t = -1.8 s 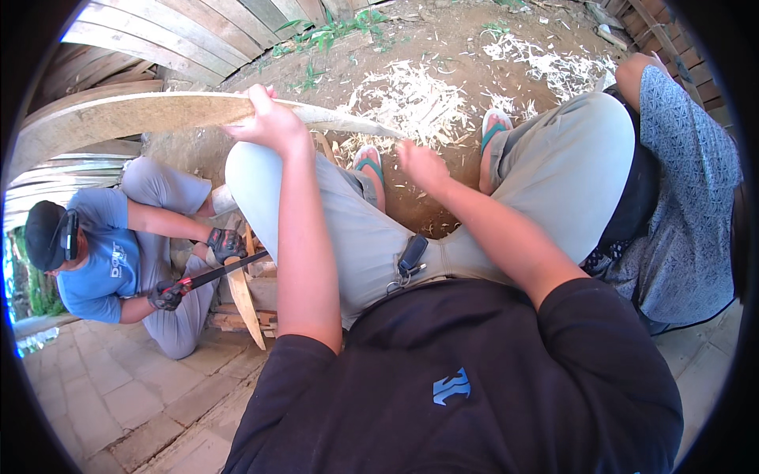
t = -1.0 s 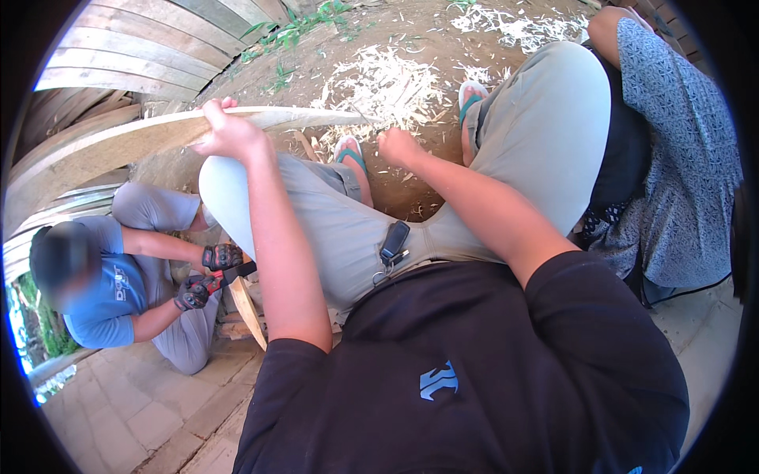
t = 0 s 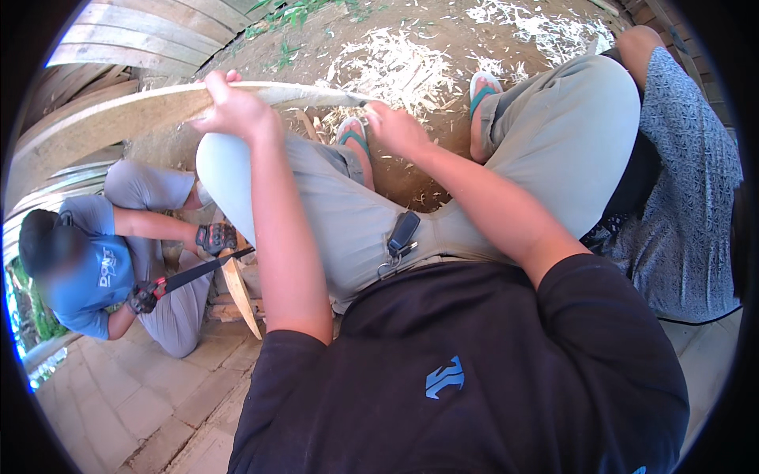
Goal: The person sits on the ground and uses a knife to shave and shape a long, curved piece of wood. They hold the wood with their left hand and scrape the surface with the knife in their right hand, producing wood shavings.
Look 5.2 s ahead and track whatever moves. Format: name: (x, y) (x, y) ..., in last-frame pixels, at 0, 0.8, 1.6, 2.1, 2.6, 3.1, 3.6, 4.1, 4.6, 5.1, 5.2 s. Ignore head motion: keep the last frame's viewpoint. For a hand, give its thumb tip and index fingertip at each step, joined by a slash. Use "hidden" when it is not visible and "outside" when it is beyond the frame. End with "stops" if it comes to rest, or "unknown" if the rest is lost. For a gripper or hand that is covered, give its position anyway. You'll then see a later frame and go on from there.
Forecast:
small carving knife: (362, 102) (384, 109) (379, 105) (391, 117) (384, 103) (341, 97) (347, 98) (371, 105) (381, 113) (400, 119) (387, 117)
left hand: (216, 75)/(197, 87) (221, 71)/(203, 79) (221, 72)/(203, 83) (225, 67)/(210, 75) (224, 68)/(206, 77) (221, 73)/(205, 83) (223, 72)/(206, 80) stops
right hand: (377, 119)/(386, 121) (393, 120)/(399, 125) (381, 116)/(388, 130) (397, 126)/(400, 128) (388, 125)/(392, 122) (354, 111)/(358, 103) (353, 112)/(359, 110) (368, 119)/(376, 120) (389, 129)/(396, 129) (394, 125)/(403, 126) (391, 126)/(398, 131)

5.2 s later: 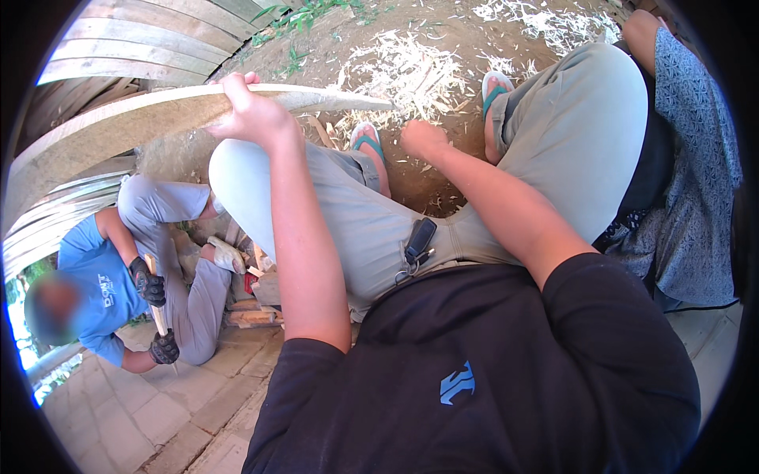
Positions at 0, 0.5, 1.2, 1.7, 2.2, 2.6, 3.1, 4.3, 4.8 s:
long tapered wooden plank: (196, 107) (197, 108) (192, 110) (192, 110) (191, 106) (191, 112) stops
small carving knife: (400, 121) (419, 121) (399, 124) (414, 124) (401, 112) (371, 105) (374, 105) (380, 109) (399, 113)
left hand: (234, 77)/(213, 87) (233, 77)/(211, 89) (236, 73)/(213, 85) (231, 79)/(215, 88) (231, 80)/(216, 89) (231, 82)/(209, 98) (230, 82)/(214, 91) (229, 85)/(213, 102) (230, 82)/(210, 102)
right hand: (405, 131)/(412, 135) (415, 135)/(418, 134) (412, 139)/(415, 140) (412, 133)/(417, 130) (403, 128)/(405, 123) (379, 121)/(389, 117) (384, 119)/(390, 117) (379, 124)/(387, 130) (393, 131)/(400, 137)

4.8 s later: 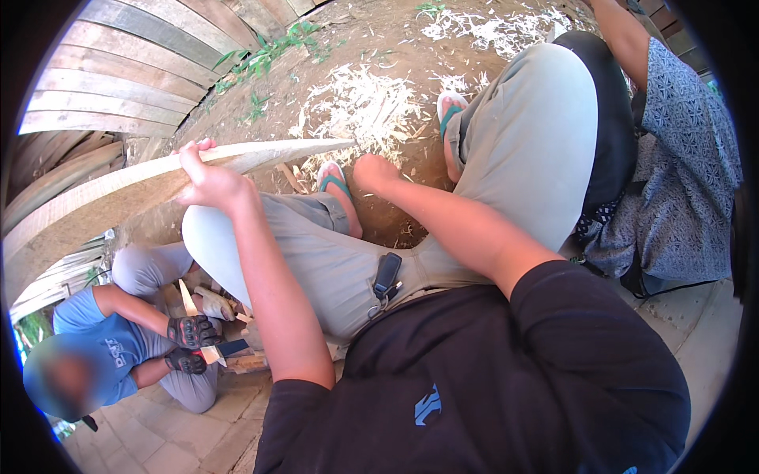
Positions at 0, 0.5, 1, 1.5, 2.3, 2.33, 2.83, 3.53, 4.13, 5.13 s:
long tapered wooden plank: (158, 182) (158, 188) (159, 182) (160, 187) (162, 165) (164, 173) (161, 179) stops
small carving knife: (358, 149) (361, 151) (365, 152) (348, 147) (374, 145) (383, 158) (370, 156) (337, 146) stops
right hand: (354, 168)/(362, 172) (364, 171)/(369, 171) (361, 166)/(367, 168) (355, 165)/(360, 162) (364, 163)/(370, 164) (374, 165)/(381, 166) (369, 166)/(376, 165) (345, 161)/(352, 159) (342, 156)/(349, 155) (348, 159)/(353, 165)

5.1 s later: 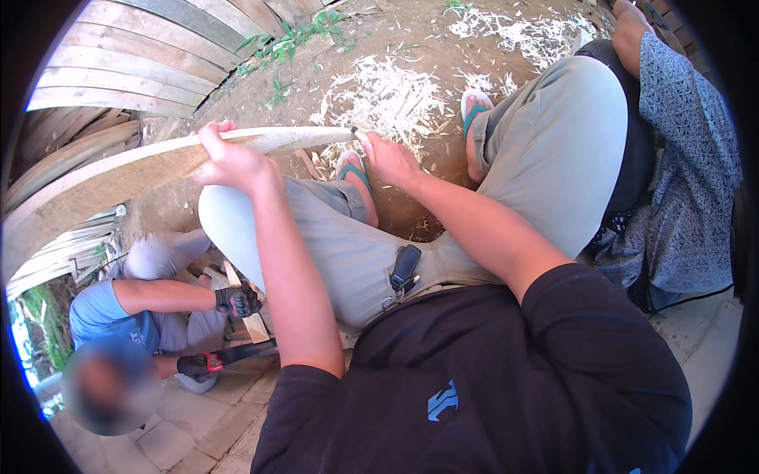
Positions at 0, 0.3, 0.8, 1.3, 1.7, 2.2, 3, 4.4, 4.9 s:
small carving knife: (358, 134) (383, 138) (377, 140) (383, 138) (361, 136) (384, 143) (365, 133) (364, 137) (376, 134)
left hand: (215, 125)/(208, 136) (215, 123)/(198, 141) (214, 123)/(200, 136) (212, 125)/(194, 143) (213, 128)/(208, 137) (212, 122)/(198, 141) (212, 124)/(194, 144) (213, 130)/(200, 139) (215, 125)/(218, 130)
right hand: (371, 147)/(376, 154) (383, 152)/(390, 158) (378, 150)/(383, 152) (391, 159)/(394, 164) (373, 155)/(380, 158) (384, 148)/(393, 156) (375, 147)/(382, 151) (371, 150)/(379, 152) (381, 143)/(384, 148)

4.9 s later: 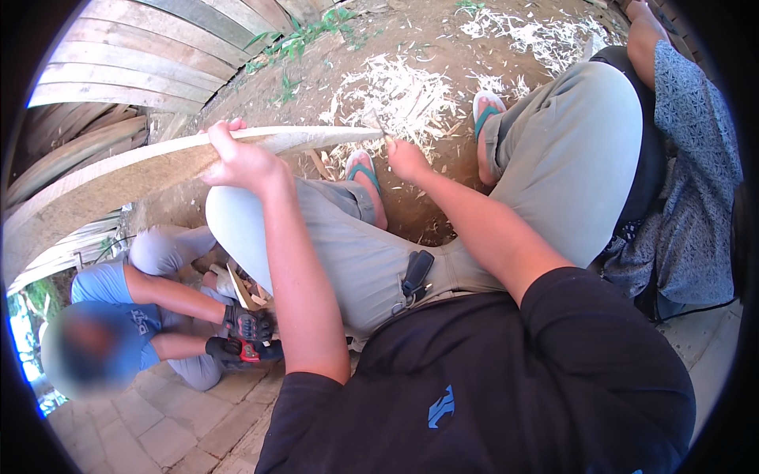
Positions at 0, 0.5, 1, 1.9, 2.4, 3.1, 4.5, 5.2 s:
left hand: (221, 125)/(224, 130) (221, 126)/(220, 132) (222, 124)/(219, 136) (221, 127)/(223, 135) (220, 125)/(214, 138) (221, 126)/(207, 133) stops
right hand: (390, 145)/(393, 149) (394, 151)/(397, 160) (395, 158)/(399, 160) (390, 149)/(397, 153) (404, 146)/(407, 152) (404, 144)/(411, 150) (403, 154)/(407, 162) (405, 157)/(410, 161)

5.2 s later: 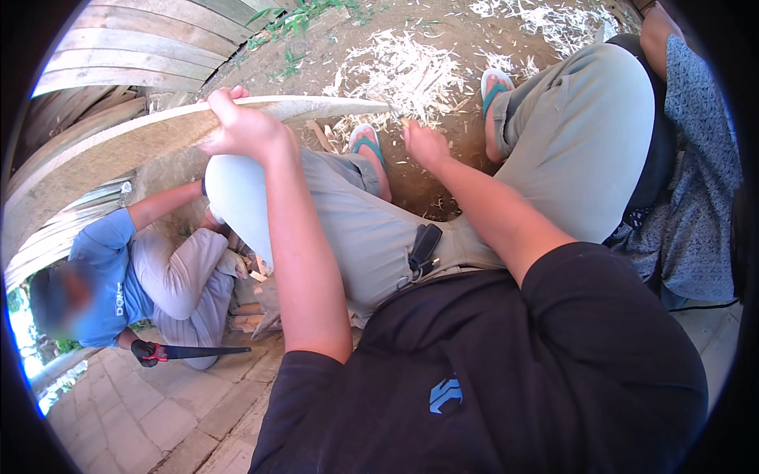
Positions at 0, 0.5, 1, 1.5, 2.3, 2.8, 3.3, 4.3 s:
small carving knife: (401, 117) (413, 123) (417, 121) (412, 123) (395, 116) (382, 117) (377, 116) (387, 121)
left hand: (223, 93)/(208, 106) (221, 96)/(208, 105) (221, 96)/(208, 104) (222, 94)/(214, 99) (221, 97)/(212, 104) (218, 100)/(205, 111) (215, 102)/(189, 122) (213, 99)/(193, 118)
right hand: (410, 132)/(415, 137) (409, 128)/(416, 135) (413, 129)/(418, 132) (417, 133)/(421, 139) (398, 128)/(408, 130) (392, 132)/(399, 132) (387, 125)/(394, 129) (389, 132)/(395, 137)

